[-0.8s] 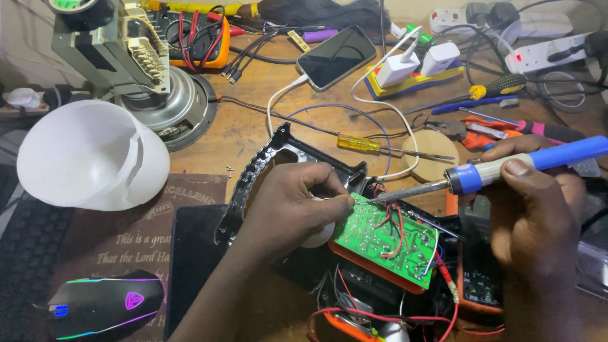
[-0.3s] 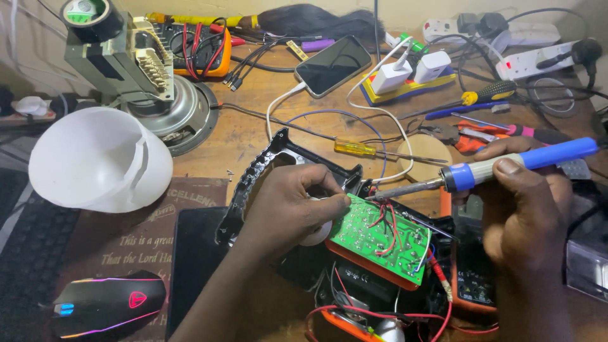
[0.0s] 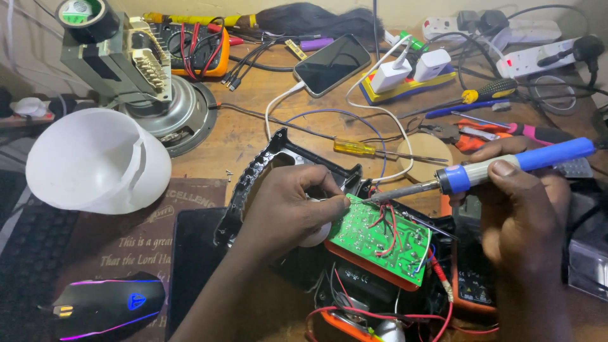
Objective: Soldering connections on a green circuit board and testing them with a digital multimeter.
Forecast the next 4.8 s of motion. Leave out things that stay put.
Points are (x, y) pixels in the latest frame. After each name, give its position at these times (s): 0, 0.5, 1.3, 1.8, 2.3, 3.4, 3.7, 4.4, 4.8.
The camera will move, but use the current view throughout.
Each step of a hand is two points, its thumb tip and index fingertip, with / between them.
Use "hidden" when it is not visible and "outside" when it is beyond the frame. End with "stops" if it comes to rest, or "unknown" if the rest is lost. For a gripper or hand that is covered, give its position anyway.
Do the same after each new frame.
blue and white soldering iron: (478, 173) (476, 174) (477, 175) (479, 180) (480, 179) (485, 184) (494, 181) (466, 205) (513, 188)
white spool of solder wire: (316, 232) (315, 233) (315, 232) (316, 232) (316, 233) (312, 226) (310, 222) (293, 204) (298, 208)
left hand: (344, 201)/(336, 206) (345, 203)/(336, 206) (346, 202)/(337, 205) (343, 200)/(337, 206) (345, 204)/(339, 205) (340, 191)/(334, 197) (337, 186)/(332, 189) (307, 160)/(303, 165) (311, 169)/(311, 172)
right hand: (496, 171)/(485, 157) (494, 170)/(480, 160) (496, 167)/(486, 161) (497, 169)/(490, 171) (496, 168)/(491, 174) (502, 179)/(491, 172) (514, 172)/(499, 170) (485, 191)/(464, 190) (539, 172)/(511, 174)

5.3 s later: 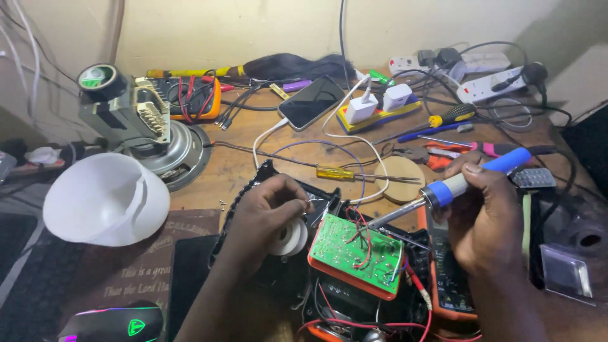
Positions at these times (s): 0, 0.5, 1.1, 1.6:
blue and white soldering iron: (456, 185) (456, 187) (473, 184) (523, 165)
left hand: (307, 205)/(307, 206) (313, 208)/(312, 210) (317, 228)/(308, 229) (317, 222)/(312, 224)
right hand: (469, 171)/(457, 177) (471, 175)/(458, 179) (490, 170)/(476, 176) (542, 157)/(524, 163)

